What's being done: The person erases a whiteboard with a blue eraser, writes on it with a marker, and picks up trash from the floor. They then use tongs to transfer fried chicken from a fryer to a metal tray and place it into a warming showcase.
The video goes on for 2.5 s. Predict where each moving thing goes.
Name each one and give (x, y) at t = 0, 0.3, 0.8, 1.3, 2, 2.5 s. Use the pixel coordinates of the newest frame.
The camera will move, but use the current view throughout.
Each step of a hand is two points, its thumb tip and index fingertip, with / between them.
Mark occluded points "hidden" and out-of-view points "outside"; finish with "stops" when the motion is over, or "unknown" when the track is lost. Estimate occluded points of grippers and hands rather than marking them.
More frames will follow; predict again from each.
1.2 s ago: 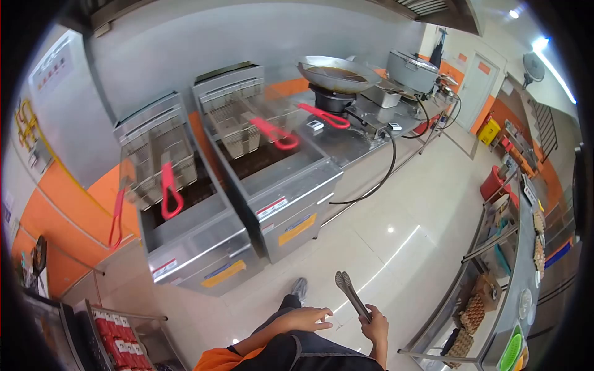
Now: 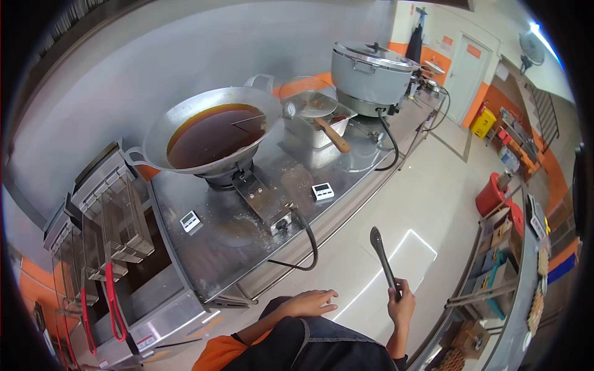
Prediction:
metal tongs: (385, 262) (373, 209) (380, 146) (362, 107) (326, 108) (321, 112)
left hand: (335, 308)/(333, 297) (350, 263)/(345, 257) (353, 191)/(346, 189) (333, 187)/(325, 185) (344, 152)/(343, 151) (374, 150)/(369, 145)
right hand: (390, 290)/(395, 282) (387, 231)/(389, 222) (393, 162)/(393, 157) (375, 120)/(375, 116) (339, 114)/(339, 106) (341, 107)/(341, 103)

